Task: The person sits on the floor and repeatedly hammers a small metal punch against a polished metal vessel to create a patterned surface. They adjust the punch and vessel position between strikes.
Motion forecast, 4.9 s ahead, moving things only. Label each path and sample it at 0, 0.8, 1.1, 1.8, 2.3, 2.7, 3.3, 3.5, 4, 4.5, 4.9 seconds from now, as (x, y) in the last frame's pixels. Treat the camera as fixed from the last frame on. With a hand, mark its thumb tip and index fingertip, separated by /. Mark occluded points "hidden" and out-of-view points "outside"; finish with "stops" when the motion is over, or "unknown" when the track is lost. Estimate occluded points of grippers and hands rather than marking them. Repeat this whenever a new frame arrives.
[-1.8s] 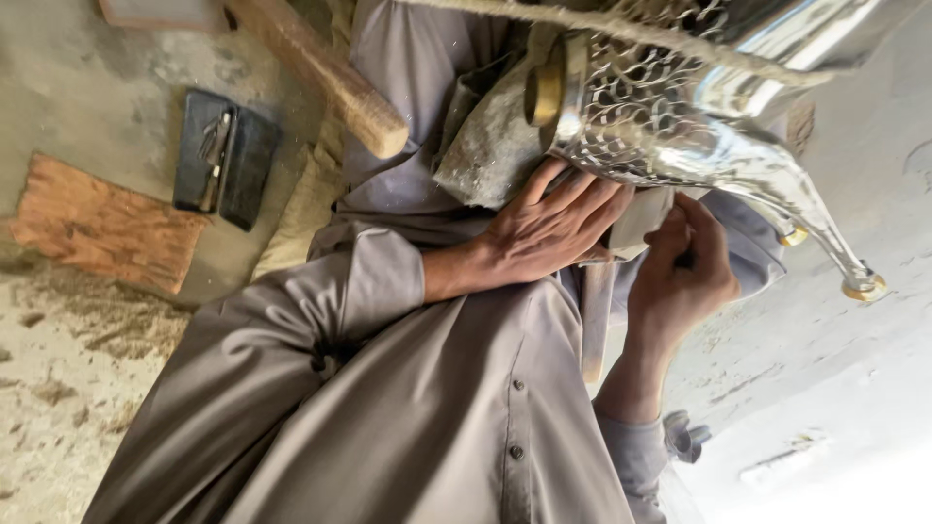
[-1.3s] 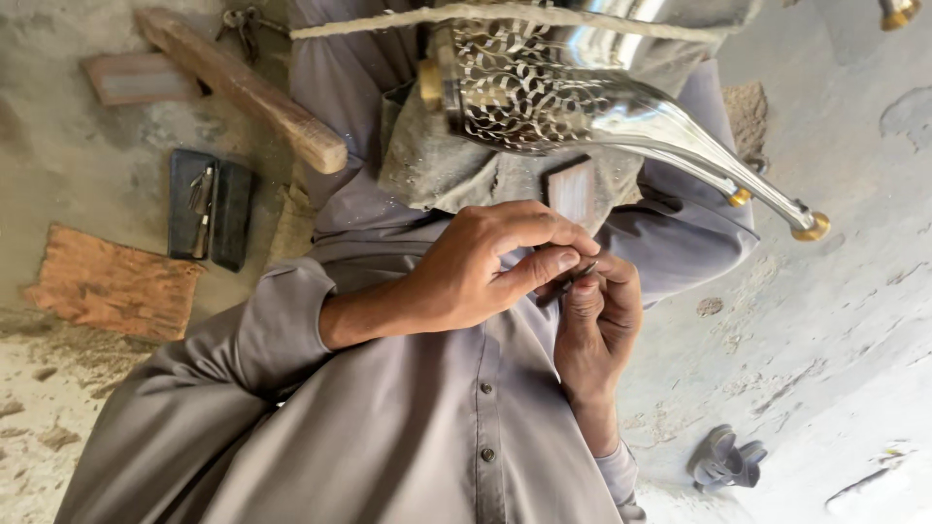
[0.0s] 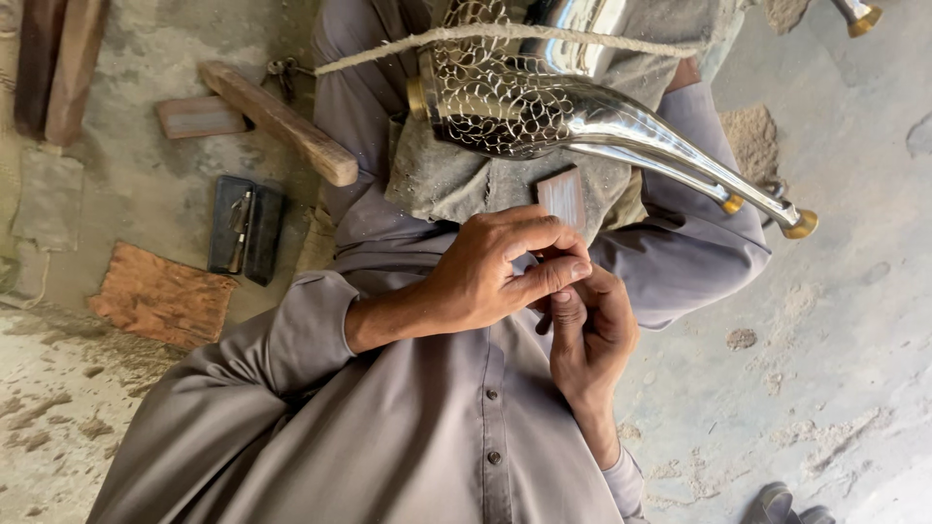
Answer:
small metal punch with wooden handle: (561, 279) (526, 221) (531, 128) (650, 60) (653, 77) (652, 83) (721, 119) (725, 130) (753, 124) (736, 179) (739, 112)
flat wooden striking stick: (573, 321) (573, 321) (590, 303) (793, 204) outside (898, 28) outside outside (820, 287) (795, 277) (851, 176)
left hand: (583, 273)/(577, 259) (525, 243)/(530, 219) (523, 106)/(520, 105) (673, 97)/(651, 62) (670, 107)/(641, 92) (672, 116)/(650, 96) (680, 152)/(734, 106) (688, 157)/(729, 117) (711, 153)/(771, 111) (708, 145)/(731, 148) (695, 117)/(733, 96)
right hand: (563, 284)/(566, 269) (596, 296)/(619, 268) (573, 333)/(610, 299) (713, 252)/(775, 226) (921, 80)/outside outside (878, 258)/outside (843, 296)/(910, 262) (719, 316)/(791, 299) (737, 296)/(813, 291) (844, 273)/(886, 229)

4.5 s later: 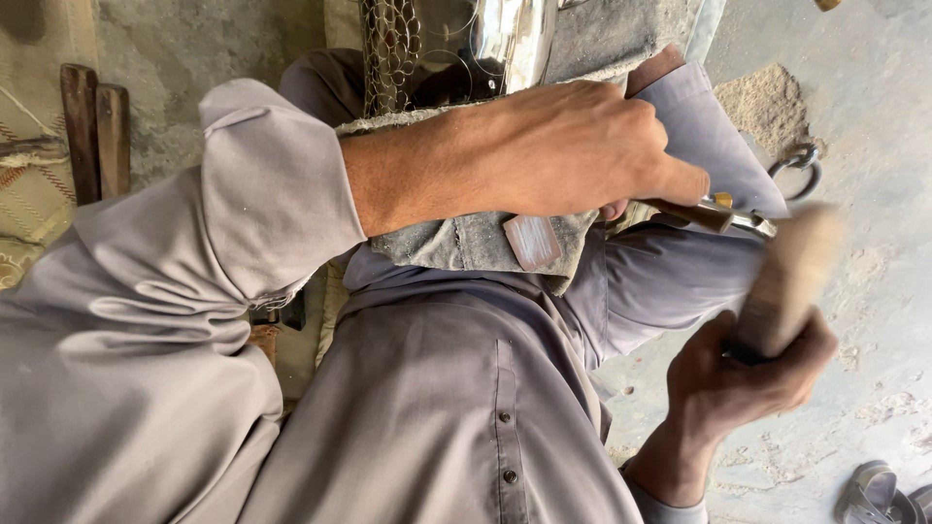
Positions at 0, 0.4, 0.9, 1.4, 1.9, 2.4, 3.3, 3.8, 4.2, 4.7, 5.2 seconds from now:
small metal punch with wooden handle: (681, 211) (670, 144) (627, 135) (564, 103) (596, 106) (686, 136) (603, 121) (639, 92) (662, 103) (648, 157) (633, 191)
flat wooden striking stick: (782, 291) (816, 187) (913, 153) (855, 89) (923, 14) outside (803, 111) (844, 84) (837, 170) (787, 298) (774, 315)
left hand: (646, 180)/(672, 177) (628, 152)/(659, 129) (603, 170)/(616, 135) (588, 142)/(561, 122) (610, 147)/(590, 110) (644, 155)/(695, 112) (598, 157)/(581, 118) (609, 113)/(636, 69) (634, 141)/(656, 87) (592, 167)/(683, 125) (602, 163)/(631, 179)
right hand: (724, 313)/(806, 304) (830, 289)/(867, 239) (891, 284)/(906, 254) (907, 238)/outside outside (846, 290)/outside outside outside (878, 281)/(926, 212) (679, 307)/(743, 291) (658, 301)/(739, 296)

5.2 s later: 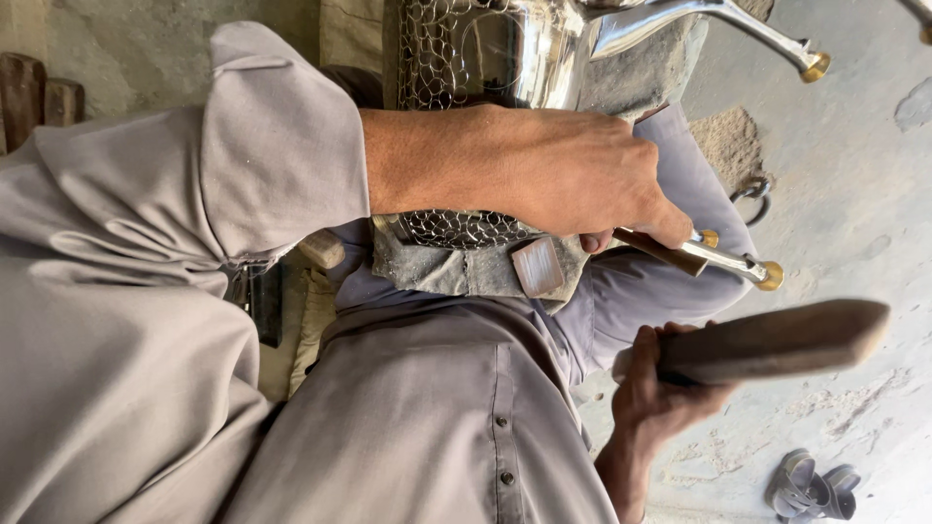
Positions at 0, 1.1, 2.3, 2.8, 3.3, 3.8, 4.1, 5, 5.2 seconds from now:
small metal punch with wooden handle: (652, 247) (604, 148) (636, 251) (625, 247) (589, 156) (612, 179) (622, 204) (622, 141) (631, 144)
flat wooden striking stick: (750, 346) (744, 168) (677, 317) (661, 285) (730, 206) (814, 227) (750, 273) (736, 297) (780, 277)
left hand: (627, 222)/(650, 236) (582, 174)/(602, 136) (597, 221)/(645, 239) (594, 214)/(638, 227) (576, 203)/(590, 166) (590, 225)/(600, 172) (587, 227)/(623, 201) (603, 191)/(640, 124) (599, 196)/(627, 132)
right hand: (649, 329)/(718, 327) (782, 232)/(826, 170) (629, 339)/(679, 334) (628, 308)/(665, 313) (727, 271)/(783, 249) (735, 294)/(808, 279) (673, 318)/(722, 305) (651, 316)/(703, 304) (685, 313)/(749, 287)

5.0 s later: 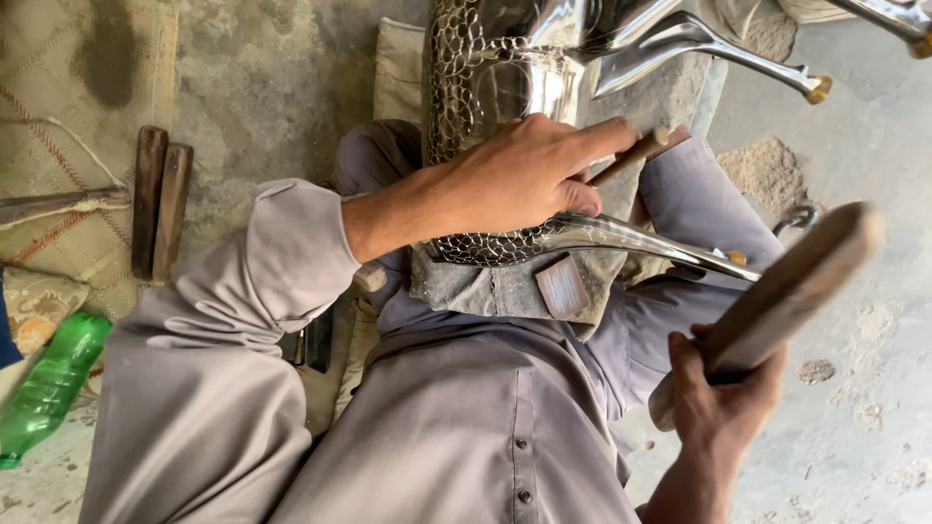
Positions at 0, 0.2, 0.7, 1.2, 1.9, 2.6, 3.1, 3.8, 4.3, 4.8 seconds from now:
small metal punch with wooden handle: (623, 160) (633, 163) (637, 173) (612, 156) (622, 199) (652, 209) (650, 221) (645, 216) (616, 148) (616, 123)
flat wooden striking stick: (769, 313) (805, 285) (844, 221) (814, 179) (836, 292) (748, 340) (798, 358) (818, 302) (832, 153) (845, 233)
left hand: (610, 206)/(638, 144) (608, 212)/(629, 153) (601, 204)/(641, 155) (600, 201)/(608, 151) (579, 210)/(646, 181) (598, 188)/(647, 203) (601, 207)/(678, 202) (591, 205)/(618, 200) (585, 186)/(593, 150) (604, 175)/(604, 137)
right hand: (679, 334)/(736, 322) (710, 326)/(777, 299) (747, 286)/(821, 264) (775, 269)/(840, 204) (737, 328)/(813, 311) (671, 353)/(739, 344) (706, 347)/(804, 346) (711, 312)/(799, 293) (762, 253)/(827, 202) (755, 315)/(832, 248)

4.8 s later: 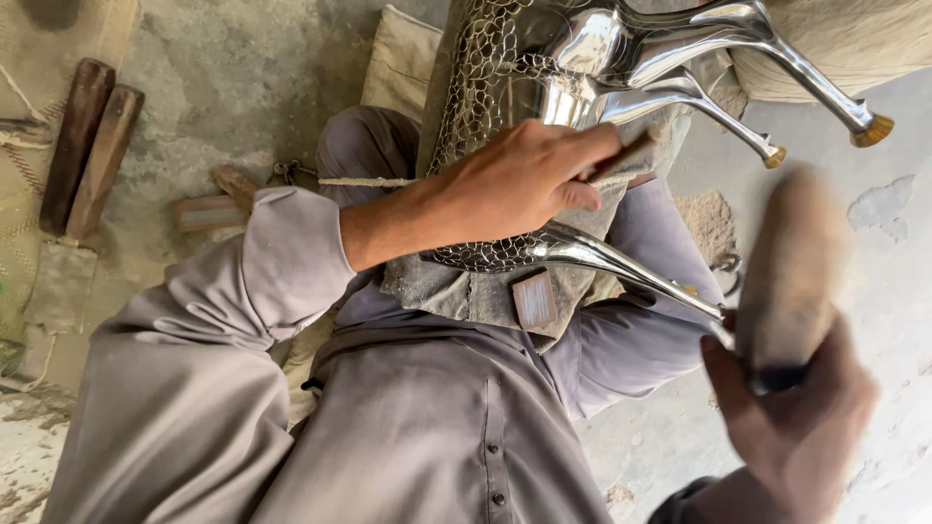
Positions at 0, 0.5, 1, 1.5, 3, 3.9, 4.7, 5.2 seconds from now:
small metal punch with wooden handle: (617, 159) (631, 231) (624, 265) (645, 258) (619, 222) (562, 305) (541, 335) (531, 349)
flat wooden striking stick: (789, 284) (765, 372) (769, 384) (724, 367) (761, 328) (637, 342) (630, 367) hidden
left hand: (599, 203)/(604, 169) (589, 245)/(604, 223) (587, 228)/(624, 252) (612, 217)/(648, 236) (575, 238)/(586, 210) (564, 254)/(552, 255) (530, 331)/(527, 312) (524, 354)/(526, 326)
right hand: (711, 344)/(778, 294) (671, 385)/(722, 369) (655, 362)/(716, 367) (652, 367)/(722, 367) (664, 353)/(734, 342) (625, 369)/(669, 359) (604, 369)/(636, 368) (553, 372)/(548, 353)

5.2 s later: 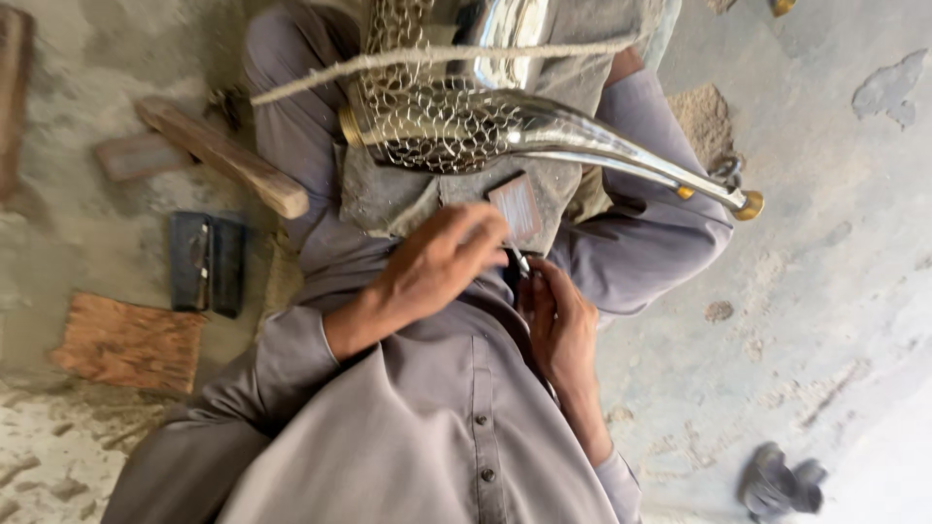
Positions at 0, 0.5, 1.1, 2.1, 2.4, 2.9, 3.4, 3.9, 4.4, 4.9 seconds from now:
small metal punch with wooden handle: (514, 256) (522, 268) (518, 256) (517, 251) (515, 249) (509, 243) (530, 213) (516, 246) (531, 217) hidden
left hand: (507, 264)/(506, 230) (507, 257)/(505, 180) (504, 258)/(504, 177) (505, 255)/(505, 182) (508, 251)/(506, 183) (504, 250)/(504, 185) (508, 245)/(504, 182) stops
right hand: (541, 279)/(533, 259) (536, 291)/(529, 251) (528, 275)/(525, 248) (522, 257)/(524, 243) (521, 255)/(522, 246) (525, 237)/(519, 228) (529, 224)/(523, 223) (530, 227)/(527, 227) (524, 220)/(523, 222) (528, 225)/(524, 231)

